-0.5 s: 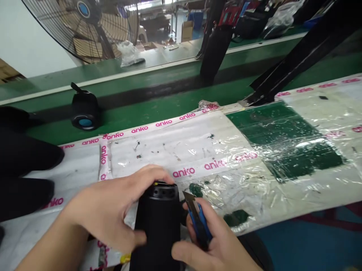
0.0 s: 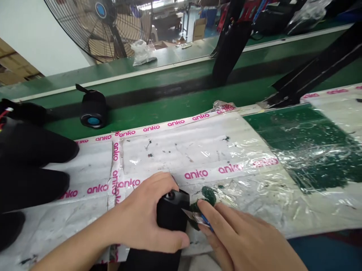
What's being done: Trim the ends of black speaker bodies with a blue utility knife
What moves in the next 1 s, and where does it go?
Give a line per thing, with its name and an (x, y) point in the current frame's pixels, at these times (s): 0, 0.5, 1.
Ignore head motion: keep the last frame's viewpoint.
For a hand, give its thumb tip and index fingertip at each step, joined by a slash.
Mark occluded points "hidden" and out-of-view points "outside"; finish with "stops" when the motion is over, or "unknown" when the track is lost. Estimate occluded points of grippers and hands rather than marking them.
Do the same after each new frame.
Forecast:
blue utility knife: (204, 221) (198, 215) hidden
left hand: (183, 237)/(172, 207) (188, 241)/(173, 207) (179, 225)/(176, 205)
right hand: (210, 224)/(196, 206) (219, 221)/(192, 201) unknown

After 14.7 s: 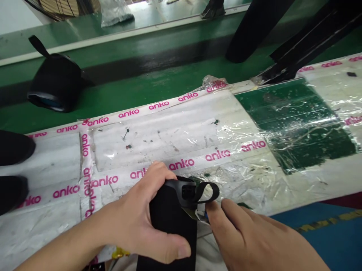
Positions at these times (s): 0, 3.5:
black speaker body: (171, 226) (164, 224)
left hand: (188, 251)/(179, 193) (178, 256)/(174, 193)

